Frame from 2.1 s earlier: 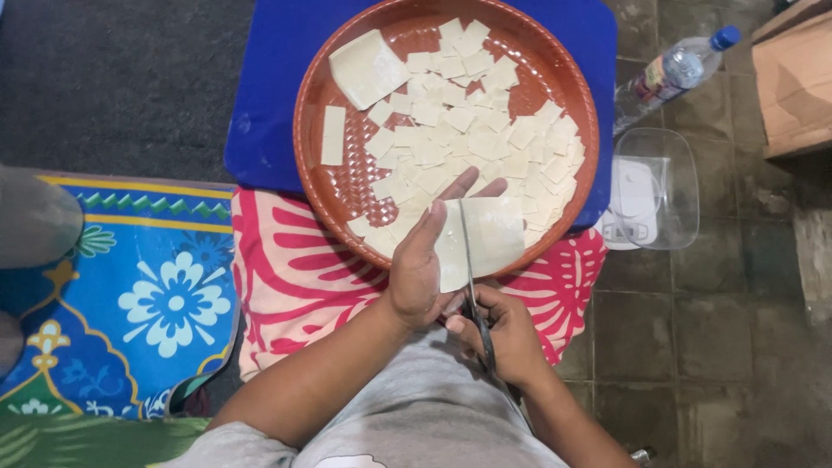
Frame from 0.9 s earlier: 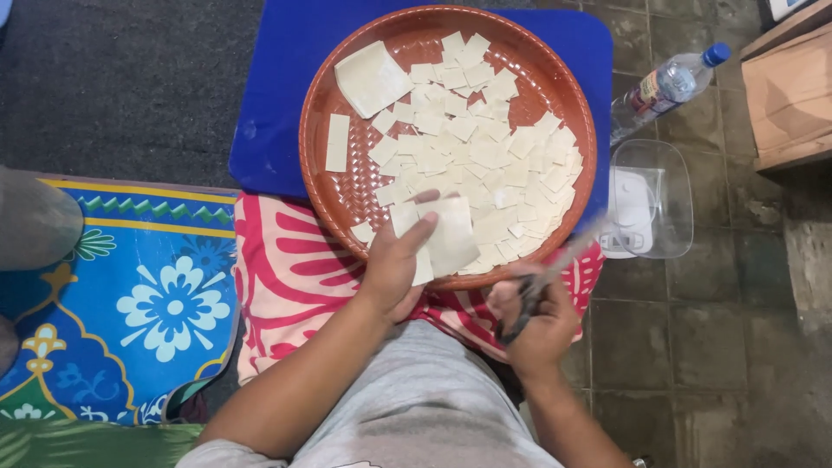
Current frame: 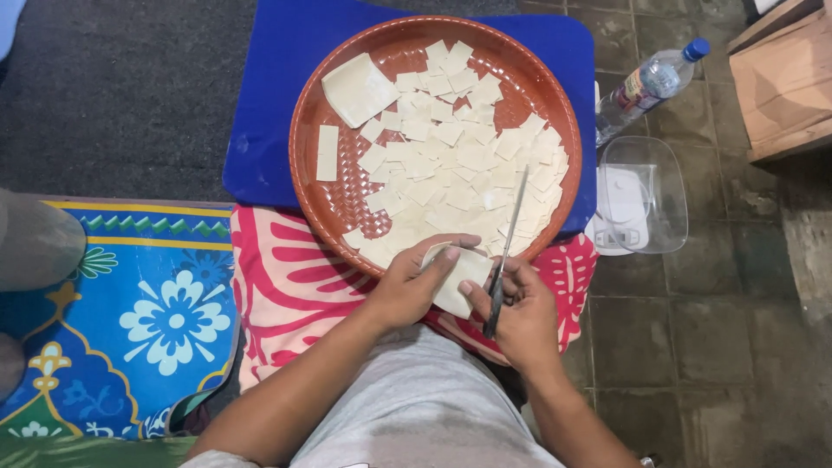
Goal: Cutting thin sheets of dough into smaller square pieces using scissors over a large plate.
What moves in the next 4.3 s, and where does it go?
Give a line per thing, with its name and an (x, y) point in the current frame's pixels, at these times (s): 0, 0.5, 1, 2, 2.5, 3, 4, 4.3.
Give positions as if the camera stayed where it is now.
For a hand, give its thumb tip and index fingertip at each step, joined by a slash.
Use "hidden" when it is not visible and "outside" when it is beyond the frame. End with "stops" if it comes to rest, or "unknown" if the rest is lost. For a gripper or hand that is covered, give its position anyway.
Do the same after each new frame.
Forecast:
black-handled scissors: (502, 264) (539, 271) (530, 275) (534, 277) (533, 274) (533, 275) (543, 248) (542, 238)
thin dough sheet: (460, 279) (474, 274) (471, 280) (475, 277) (474, 277) (475, 277) (478, 273) (475, 255)
narrow dough strip: hidden (432, 248) (426, 244) (430, 228) (404, 223) (397, 211) (446, 241) hidden
left hand: (456, 250)/(478, 241) (437, 237)/(463, 234) (412, 247)/(437, 234) (422, 235)/(419, 211) (390, 216)/(404, 206) (403, 229)/(409, 198) (432, 240)/(454, 225) (446, 244)/(466, 220)
right hand: (468, 287)/(490, 265) (484, 288)/(513, 269) (479, 299)/(500, 274) (482, 297)/(504, 275) (482, 296)/(503, 272) (482, 296)/(503, 274) (491, 276)/(518, 251) (489, 262)/(517, 242)

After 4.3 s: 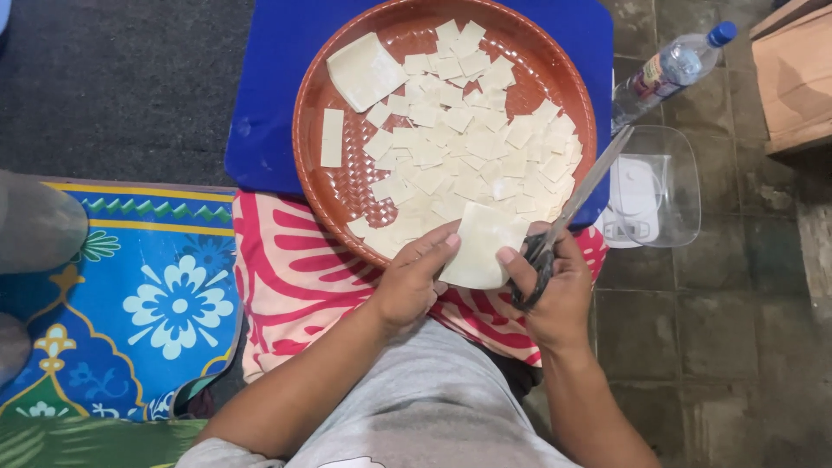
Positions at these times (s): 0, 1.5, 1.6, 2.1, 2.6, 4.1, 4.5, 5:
black-handled scissors: (555, 233) (544, 218) (542, 217) (523, 230) (525, 231) (516, 240) (528, 237) (485, 312)
thin dough sheet: (485, 248) (468, 239) (463, 232) (463, 244) (467, 242) (463, 249) (472, 250) (455, 283)
left hand: (455, 236)/(477, 212) (417, 208)/(442, 195) (420, 209)/(446, 192) (433, 214)/(459, 189) (431, 221)/(448, 198) (436, 230)/(455, 202) (435, 234)/(458, 218) (452, 240)/(451, 276)
right hand: (499, 255)/(528, 236) (481, 244)/(511, 220) (487, 236)/(516, 214) (478, 240)/(499, 227) (489, 231)/(503, 238) (468, 261)/(493, 243) (463, 264)/(495, 240) (470, 294)/(469, 287)

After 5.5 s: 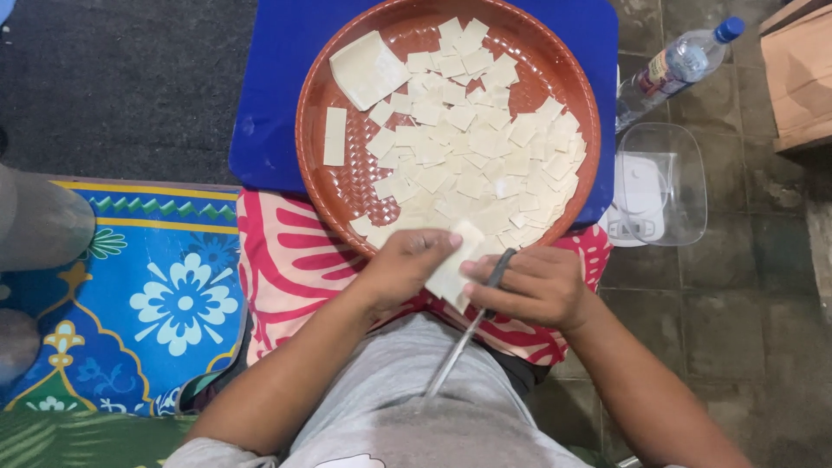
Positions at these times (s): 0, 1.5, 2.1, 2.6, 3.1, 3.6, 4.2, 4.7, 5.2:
black-handled scissors: (478, 316) (519, 247) (517, 243) (511, 245) (485, 267) (452, 315) (458, 310) (466, 303) (466, 300)
thin dough sheet: (456, 266) (461, 209) (458, 210) (459, 212) (430, 194) (393, 176) (413, 180) (438, 188) (440, 190)
narrow dough strip: hidden (443, 213) (442, 214) (443, 215) (410, 193) (371, 176) (389, 180) (417, 185) (419, 187)
left hand: (451, 238)/(460, 248) (427, 200)/(459, 210) (425, 206)/(455, 202) (427, 206)/(455, 205) (389, 182)/(423, 183) (350, 172)/(380, 158) (372, 175)/(402, 162) (401, 180)/(429, 188) (404, 180)/(434, 198)
right hand: (480, 309)/(462, 291) (459, 263)/(493, 243) (463, 261)/(495, 243) (457, 264)/(492, 244) (440, 296)/(465, 271) (432, 356)/(439, 319) (435, 358)/(450, 316) (441, 341)/(451, 303) (446, 337)/(454, 303)

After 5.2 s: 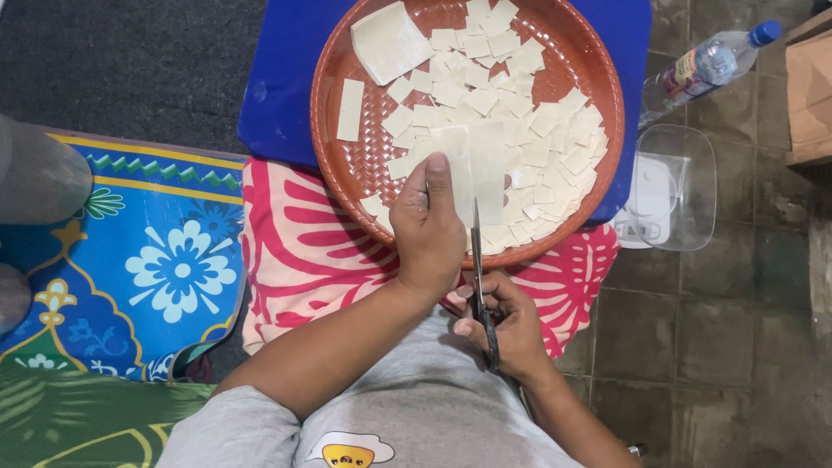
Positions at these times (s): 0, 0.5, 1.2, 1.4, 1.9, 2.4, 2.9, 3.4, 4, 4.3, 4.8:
black-handled scissors: (478, 289) (479, 287) (479, 289) (478, 290) (477, 292) (480, 290) (487, 281) (486, 281) (488, 280) (491, 276) (492, 273)
thin dough sheet: (474, 174) (477, 178) (479, 183) (480, 185) (487, 186) (494, 192) (500, 200) (500, 199) (502, 204) (508, 209) (508, 211)
narrow dough strip: (452, 169) (456, 173) (459, 178) (459, 180) (464, 181) (471, 187) (479, 193) (478, 193) (481, 199) (486, 205) (486, 208)
left hand: (437, 160)/(466, 182) (446, 160)/(474, 177) (452, 164)/(478, 187) (460, 161)/(490, 188) (467, 161)/(497, 195) (461, 172)/(488, 193) (474, 177)/(496, 215) (473, 176)/(495, 217) (479, 184)/(496, 217) (483, 191)/(500, 227) (486, 195)/(500, 232)

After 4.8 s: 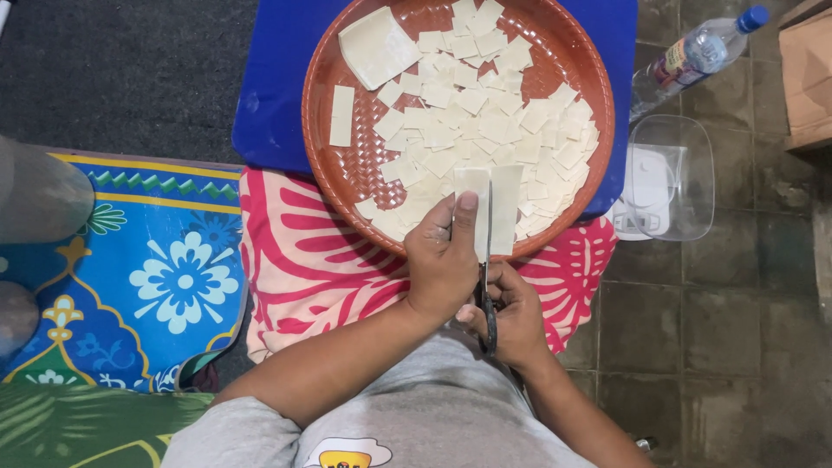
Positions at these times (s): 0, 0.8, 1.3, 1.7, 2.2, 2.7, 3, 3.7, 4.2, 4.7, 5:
black-handled scissors: (486, 272) (493, 269) (487, 264) (482, 258) (543, 246) (596, 199) (628, 210) (632, 219) (523, 260) (509, 261) (509, 260)
thin dough sheet: (494, 209) (504, 215) (494, 209) (484, 203) (473, 202) (505, 240) (517, 230) (518, 223) (473, 147) (488, 174) (489, 174)
narrow dough strip: (472, 208) (481, 213) (473, 208) (463, 202) (450, 199) (468, 230) (465, 231) (462, 212) (409, 142) (423, 163) (423, 166)
left hand: (471, 195)/(488, 231) (479, 198)/(496, 224) (470, 191)/(485, 207) (461, 186)/(472, 194) (451, 184)/(453, 174) (476, 223)/(476, 212) (477, 215)/(482, 214) (502, 229)/(488, 218) (453, 153)/(440, 147) (466, 176)/(455, 169) (465, 178)/(455, 169)
right hand: (453, 314)/(470, 287) (465, 308)/(482, 282) (461, 294)/(476, 277) (458, 276)/(466, 269) (497, 263)/(521, 247) (533, 214)/(570, 197) (556, 213)/(596, 201) (541, 225)/(582, 210) (501, 310)/(507, 259) (487, 309)/(493, 266) (484, 305)/(493, 265)

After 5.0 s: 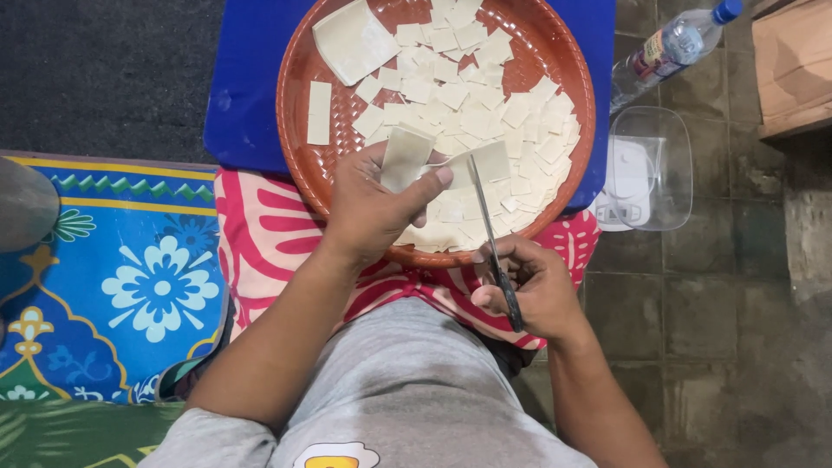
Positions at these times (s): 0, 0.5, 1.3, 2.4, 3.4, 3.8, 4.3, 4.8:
black-handled scissors: (494, 252) (495, 251) (579, 162) (573, 163) (491, 256) (493, 253) (555, 190) (543, 189)
thin dough sheet: (472, 166) (449, 159) (471, 196) (473, 205) (472, 178) hidden hidden hidden
narrow dough strip: (404, 159) (407, 159) (427, 185) (427, 199) (416, 172) (414, 164) (455, 222) (457, 231)
left hand: (447, 171)/(437, 161) (448, 172)/(439, 162) (456, 204)/(452, 193) (448, 218)/(447, 206) (445, 188)/(443, 180) (440, 177)/(434, 170) (448, 210)/(472, 220) (451, 204)/(474, 224)
right hand: (471, 298)/(479, 258) (469, 291)/(478, 259) (516, 189)/(543, 168) (503, 202)/(535, 178) (475, 311)/(476, 272) (474, 293)/(481, 265) (496, 228)/(522, 203) (492, 231)/(516, 204)

